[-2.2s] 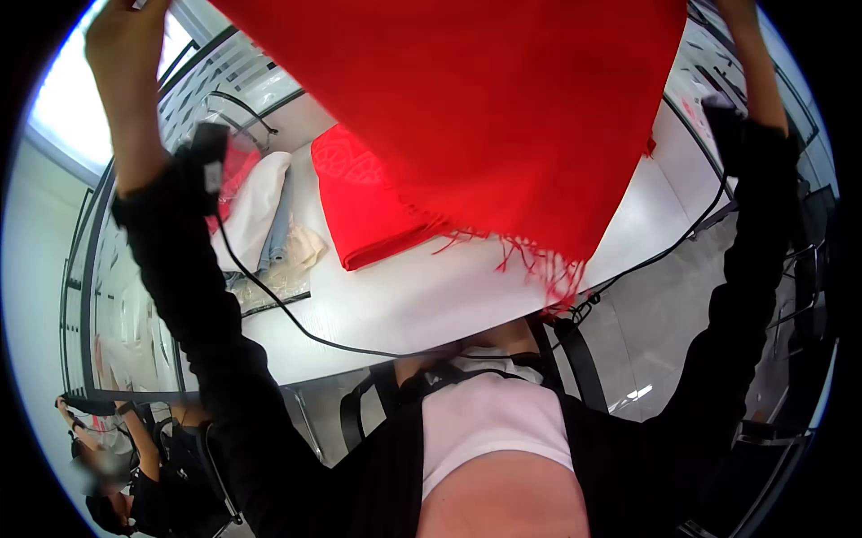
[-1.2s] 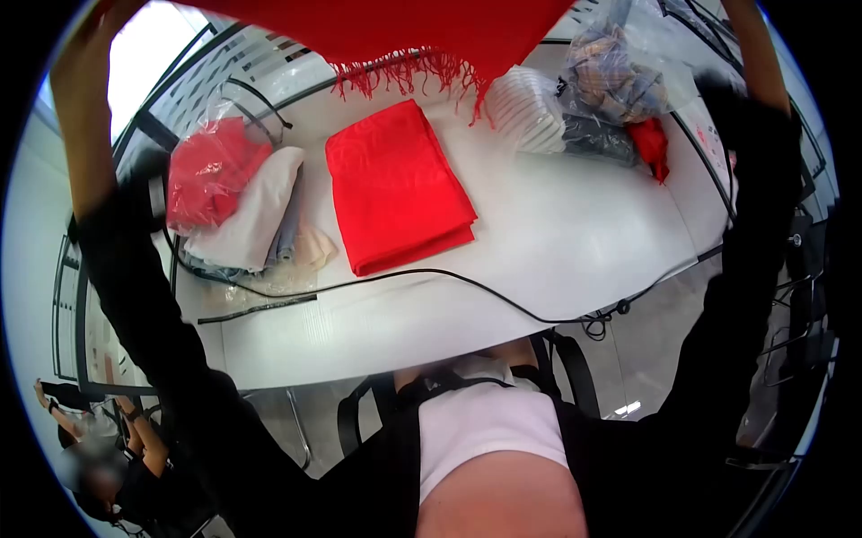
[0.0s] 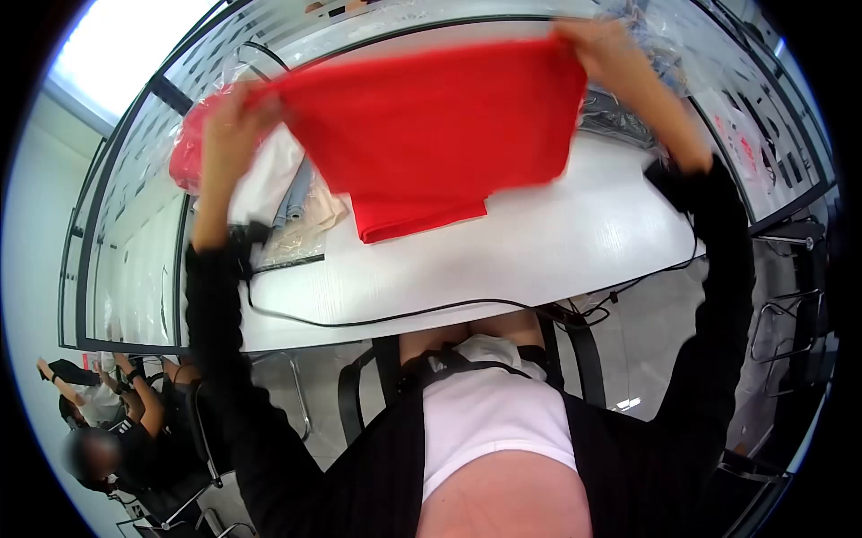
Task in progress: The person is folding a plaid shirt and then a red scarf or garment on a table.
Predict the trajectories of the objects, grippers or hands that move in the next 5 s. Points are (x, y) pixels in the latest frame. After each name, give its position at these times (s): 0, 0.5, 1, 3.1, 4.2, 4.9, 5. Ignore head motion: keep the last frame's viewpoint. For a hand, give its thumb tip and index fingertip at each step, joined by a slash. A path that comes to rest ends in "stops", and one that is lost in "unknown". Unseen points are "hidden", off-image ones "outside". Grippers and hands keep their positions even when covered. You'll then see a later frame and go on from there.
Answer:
red fringed scarf: (438, 118) (397, 20) (440, 232) hidden (430, 232) (440, 199) (438, 200)

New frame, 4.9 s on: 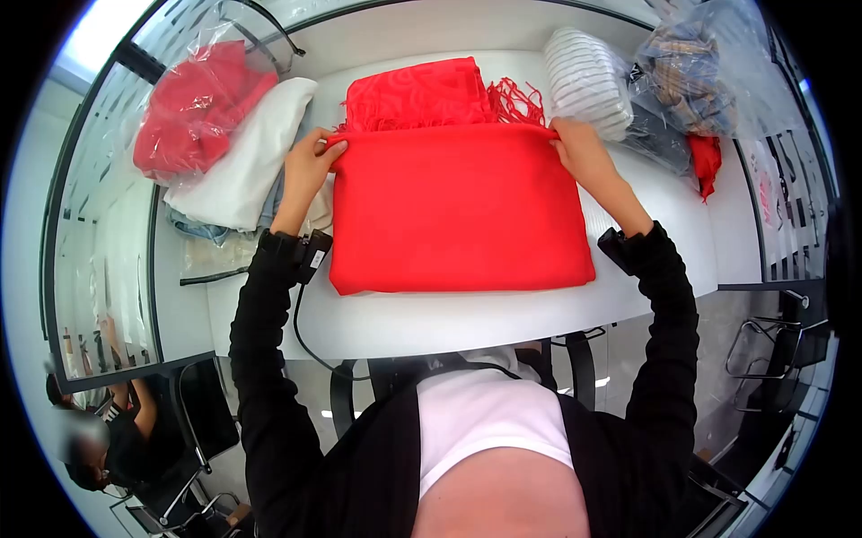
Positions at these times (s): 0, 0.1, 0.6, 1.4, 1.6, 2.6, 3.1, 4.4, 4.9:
red fringed scarf: (458, 204) (456, 206) (453, 205) (451, 223) (465, 284) (467, 451) (489, 413) (515, 295) (499, 333)
left hand: (340, 144)/(331, 142) (335, 157)/(322, 148) (369, 299)/(338, 244) (100, 196)/(106, 150) (139, 149)/(161, 114) (224, 517)/(218, 497) (429, 395)/(446, 394) (486, 354)/(502, 304) (423, 435)/(441, 404)
right hand: (556, 140)/(556, 130) (559, 154)/(561, 136) (562, 283)/(556, 237) (764, 170)/(764, 135) (749, 158)/(735, 106) (711, 456)/(713, 452) (619, 391)/(603, 392) (563, 250)/(561, 249) (595, 342)/(609, 323)

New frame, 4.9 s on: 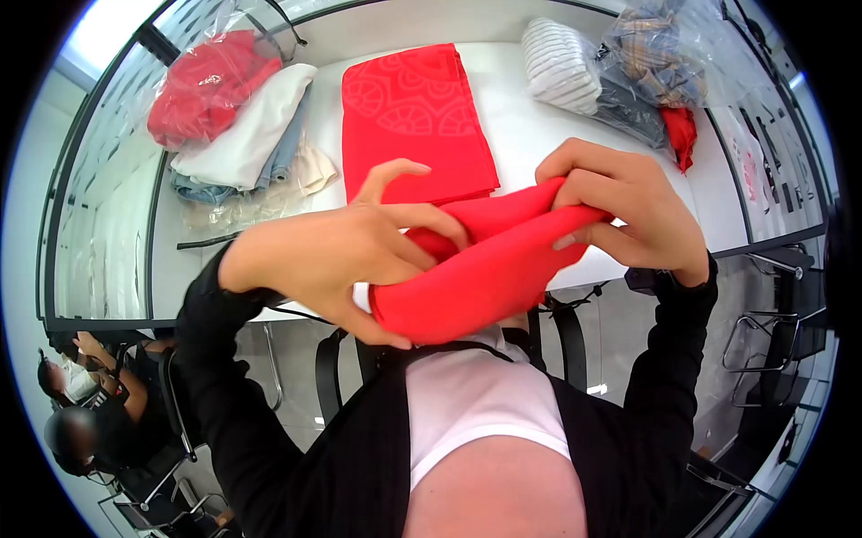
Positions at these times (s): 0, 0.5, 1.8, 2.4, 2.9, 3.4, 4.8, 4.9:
red fringed scarf: (478, 262) (430, 10) (404, 124) (417, 127) (423, 171) stops
red fringed scarf: (680, 134) (680, 134) (680, 134) (680, 134) (679, 115) (687, 132) (432, 69) (432, 65)
left hand: (398, 341)/(417, 302) outside outside (358, 60)/(355, 50) (399, 125)/(411, 88) (399, 164)/(412, 119) (378, 101)/(374, 88) (370, 99)/(360, 91)
right hand: (566, 236)/(573, 206) outside outside (440, 46)/(441, 36) (670, 105)/(675, 102) (699, 131)/(697, 112) (516, 52)/(505, 44) (525, 49)/(512, 39)

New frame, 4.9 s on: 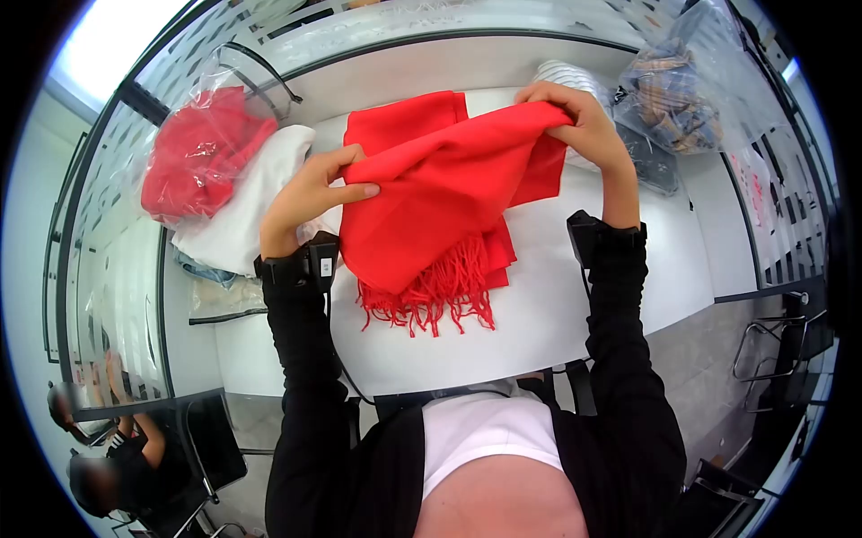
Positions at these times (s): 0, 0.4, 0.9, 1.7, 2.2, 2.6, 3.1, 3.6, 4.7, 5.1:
red fringed scarf: (447, 186) (446, 188) (455, 191) (458, 165) (459, 174) (454, 171) (455, 168) (459, 167) (447, 175) (441, 176)
left hand: (375, 193)/(364, 182) (363, 163)/(352, 150) (380, 265)/(427, 178) (370, 148)/(377, 138) (392, 157)/(388, 120) (385, 160)/(382, 121) (372, 170)/(395, 128) (385, 175)/(390, 114) (375, 169)/(405, 132) (359, 158)/(385, 118)
right hand: (543, 124)/(529, 113) (544, 128)/(537, 114) (547, 137)/(523, 115) (549, 137)/(527, 113) (545, 134)/(529, 122) (534, 145)/(526, 125) (524, 153)/(521, 130) (524, 167)/(521, 135) (492, 205)/(489, 157) (492, 195)/(481, 166)

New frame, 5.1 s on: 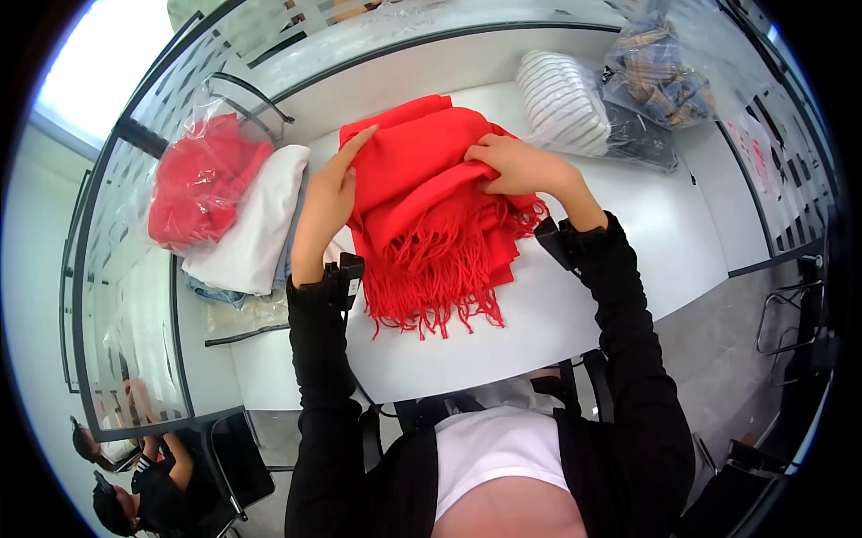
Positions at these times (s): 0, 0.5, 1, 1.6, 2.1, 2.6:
red fringed scarf: (431, 179) (428, 178) (432, 173) (439, 187) (430, 194) (403, 200)
left hand: (350, 171)/(370, 129) (351, 170)/(374, 146) (374, 175)/(385, 132) (414, 197)/(418, 146) (355, 176)/(352, 162) (292, 169)/(287, 160)
right hand: (487, 193)/(473, 165) (501, 203)/(483, 175) (477, 172)/(465, 145) (448, 190)/(436, 173) (472, 175)/(462, 161) (486, 172)/(462, 151)

